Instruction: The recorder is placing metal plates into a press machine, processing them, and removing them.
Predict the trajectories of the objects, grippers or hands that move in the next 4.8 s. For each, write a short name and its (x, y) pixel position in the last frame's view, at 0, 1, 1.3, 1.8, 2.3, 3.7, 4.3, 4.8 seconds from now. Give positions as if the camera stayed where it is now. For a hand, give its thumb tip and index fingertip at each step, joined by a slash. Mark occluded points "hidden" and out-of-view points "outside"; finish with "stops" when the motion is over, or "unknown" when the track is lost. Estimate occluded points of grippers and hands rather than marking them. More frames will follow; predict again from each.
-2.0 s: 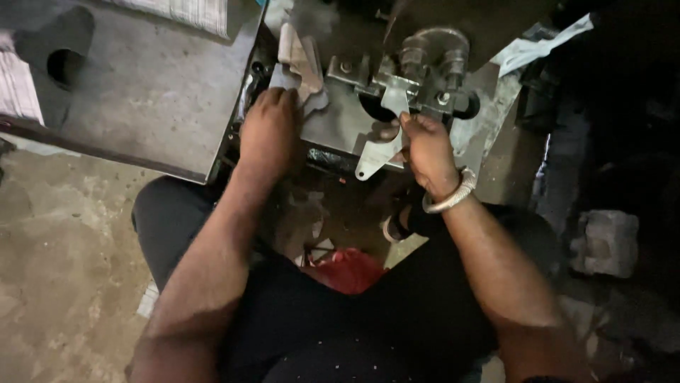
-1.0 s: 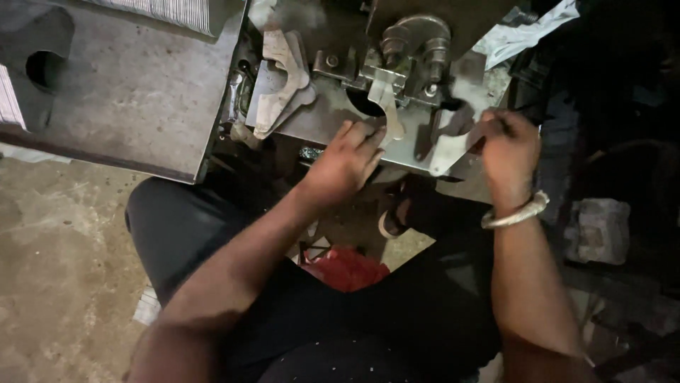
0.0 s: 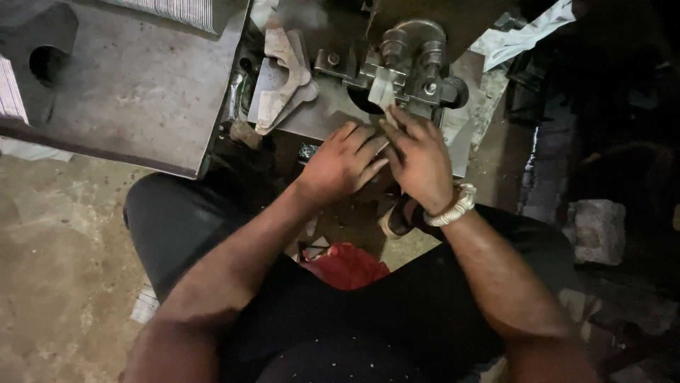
grey notched metal plate: (387, 115) (378, 119) (380, 122) (469, 111) hidden (461, 95) (461, 95) hidden
grey notched metal plate: (291, 79) (291, 79) (317, 83) (388, 118) (390, 116) (373, 116) (398, 138) (441, 123)
grey notched metal plate: hidden hidden hidden (283, 66) (283, 66) (283, 66) (289, 61) (298, 66)
left hand: (380, 165)/(383, 140) (278, 101)/(276, 79) (312, 116)/(318, 95) (382, 155)/(384, 126) (381, 155)/(384, 126) (284, 103)/(277, 74) (286, 99)/(286, 78) (291, 104)/(293, 84)
right hand: (392, 149)/(384, 116) (387, 102)/(379, 114) (396, 110)/(392, 121) (489, 100)/(486, 104) (462, 101)/(470, 85) (383, 95)/(374, 105) (409, 131)/(404, 141) (459, 117)/(449, 122)

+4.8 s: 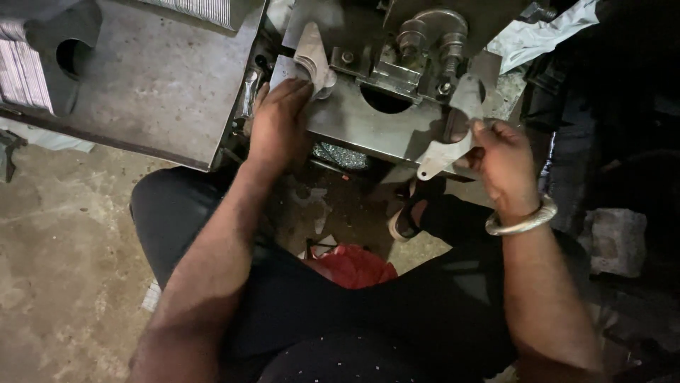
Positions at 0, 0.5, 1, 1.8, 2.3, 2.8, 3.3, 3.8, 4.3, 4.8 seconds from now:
grey notched metal plate: (459, 130) (500, 122) (480, 108) (486, 106) (486, 106) (486, 106) hidden hidden hidden hidden
grey notched metal plate: (317, 70) (407, 119) (407, 120) (396, 132) (392, 117) (432, 139) (475, 101) stops
grey notched metal plate: hidden (316, 75) (316, 75) (316, 75) (314, 64) (403, 119) (404, 116) (399, 109) (391, 132) (391, 115)
left hand: (308, 107)/(311, 88) (382, 162)/(405, 136) (399, 157)/(406, 134) (308, 109)/(301, 81) (300, 107)/(303, 80) (377, 151)/(392, 128) (391, 152)/(398, 125) (391, 150)/(397, 126) (323, 99)/(314, 75) (294, 106)/(298, 83)
right hand: (478, 123)/(468, 128) (522, 109)/(514, 115) (502, 94)/(507, 88) (406, 118)/(396, 125) (403, 101)/(392, 110) (451, 135)/(446, 135) (498, 86)/(503, 82) (406, 146)/(400, 110) (399, 123)/(394, 129) (404, 96)/(394, 107)

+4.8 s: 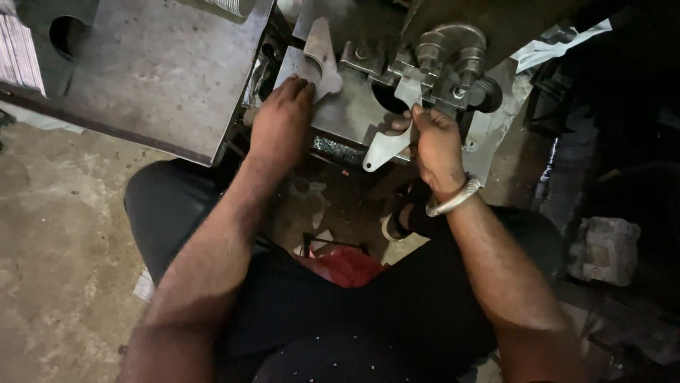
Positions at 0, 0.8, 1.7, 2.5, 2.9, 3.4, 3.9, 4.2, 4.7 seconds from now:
grey notched metal plate: (404, 123) (491, 136) (492, 109) (492, 109) (492, 109) (492, 109) hidden hidden hidden
grey notched metal plate: (326, 70) (417, 123) (405, 114) (396, 125) (397, 122) (435, 138) (514, 123) (496, 115) (496, 115)
grey notched metal plate: hidden (321, 74) (321, 74) (321, 74) (322, 65) (377, 100) (423, 125) (419, 118) (413, 115)
left hand: (305, 109)/(310, 86) (403, 157)/(407, 133) (395, 157)/(401, 134) (305, 109)/(305, 84) (304, 99)/(309, 79) (360, 138)/(361, 122) (414, 157)/(417, 133) (404, 159)/(411, 137) (406, 154)/(412, 125)
right hand: (417, 105)/(406, 115) (514, 130)/(510, 130) (405, 155)/(403, 116) (410, 105)/(401, 112) (412, 103)/(402, 111) (441, 133)/(436, 131) (526, 110)/(528, 106) (511, 98)/(521, 95) (420, 152)/(417, 116)

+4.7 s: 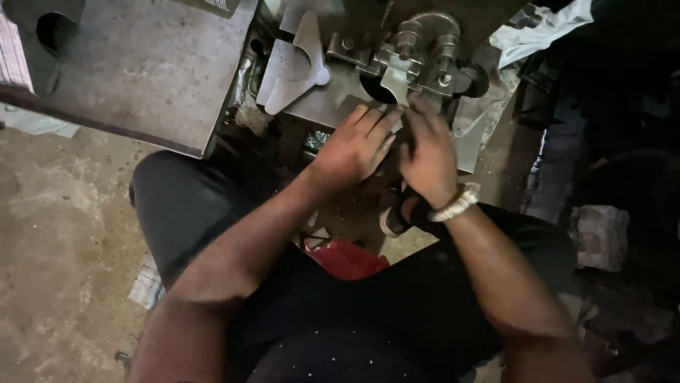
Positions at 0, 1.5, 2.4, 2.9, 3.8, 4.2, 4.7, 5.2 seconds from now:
grey notched metal plate: (398, 104) (390, 120) (443, 108) (479, 99) (479, 99) (479, 99) hidden hidden
grey notched metal plate: (313, 68) (342, 87) (399, 106) (386, 119) (388, 108) (396, 128) (495, 96) (481, 97)
rusty notched metal plate: hidden (311, 64) (311, 64) (311, 64) (318, 51) (380, 106) (407, 110) (402, 107)
left hand: (392, 145)/(398, 115) (360, 147)/(366, 118) (387, 145)/(391, 115) (390, 154)/(387, 120) (298, 90)/(302, 65) (358, 147)/(360, 132) (392, 148)/(399, 119) (390, 150)/(398, 121)
right hand: (407, 142)/(403, 106) (405, 113)/(400, 117) (503, 92)/(521, 75) (397, 151)/(392, 129) (402, 95)/(393, 102) (415, 119)/(407, 120) (517, 84)/(514, 86) (439, 114)/(442, 100)

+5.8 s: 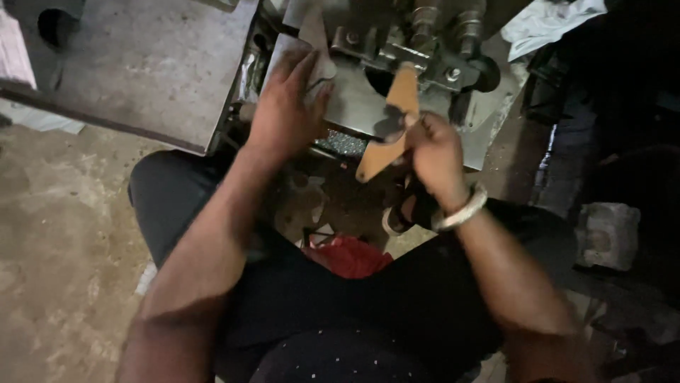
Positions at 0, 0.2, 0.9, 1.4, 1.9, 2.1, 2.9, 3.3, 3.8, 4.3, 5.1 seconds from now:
rusty notched metal plate: (397, 126) (401, 111) (405, 114) (507, 110) (493, 98) (493, 96) (498, 87) (498, 87) (498, 87) (498, 87) hidden
rusty notched metal plate: (321, 55) (321, 55) (353, 73) (418, 107) (419, 105) (419, 109) (399, 107) (400, 105) (451, 122) (507, 100) (504, 78)
rusty notched metal plate: hidden hidden (338, 50) (338, 50) (338, 50) (338, 50) (338, 50) (311, 48) (352, 79) (419, 94) (405, 126)
left hand: (328, 89)/(315, 50) (315, 99)/(306, 70) (345, 113)/(350, 87) (405, 145)/(410, 120) (404, 145)/(409, 117) (405, 148)/(413, 120) (324, 128)/(314, 73) (315, 114)/(313, 74) (355, 146)/(356, 128) (392, 143)/(391, 122) (390, 161)/(390, 126)
right hand: (404, 116)/(399, 120) (414, 95)/(401, 101) (421, 105)/(412, 111) (524, 106)/(518, 108) (514, 86)/(527, 76) (467, 111)/(477, 90) (413, 86)/(405, 98) (415, 87)/(405, 96) (464, 125)/(461, 124) (531, 93)/(527, 94) (409, 156)/(401, 135)

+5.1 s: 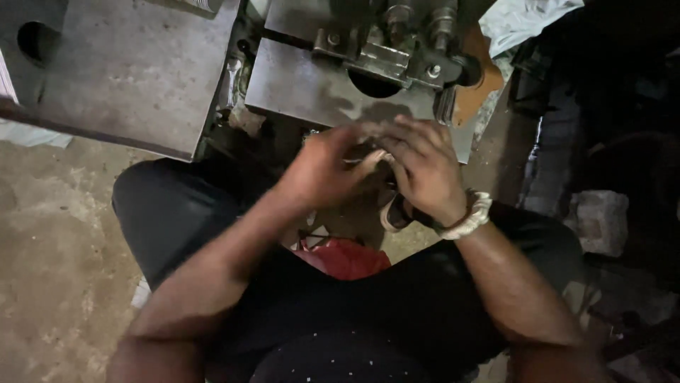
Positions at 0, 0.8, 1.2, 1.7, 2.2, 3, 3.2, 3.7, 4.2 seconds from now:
rusty notched metal plate: (377, 138) (385, 109) (401, 123) (477, 81) (481, 63) (488, 79) hidden hidden hidden
stack of notched metal plates: hidden hidden hidden hidden (467, 84) (474, 96) (462, 118) (452, 125) (449, 129)
left hand: (377, 164)/(375, 128) (291, 72)/(304, 77) (309, 92)/(314, 91) (405, 170)/(416, 139) (484, 121)/(492, 89) (493, 113)/(500, 97) (473, 125)/(478, 82) (469, 110)/(467, 93) (451, 106)/(463, 87)
right hand: (396, 157)/(387, 137) (401, 89)/(390, 97) (414, 109)/(409, 111) (492, 67)/(498, 69) (526, 89)/(516, 94) (532, 94)/(493, 111) (514, 92)/(497, 98) (456, 117)/(465, 97) (446, 114)/(489, 86)

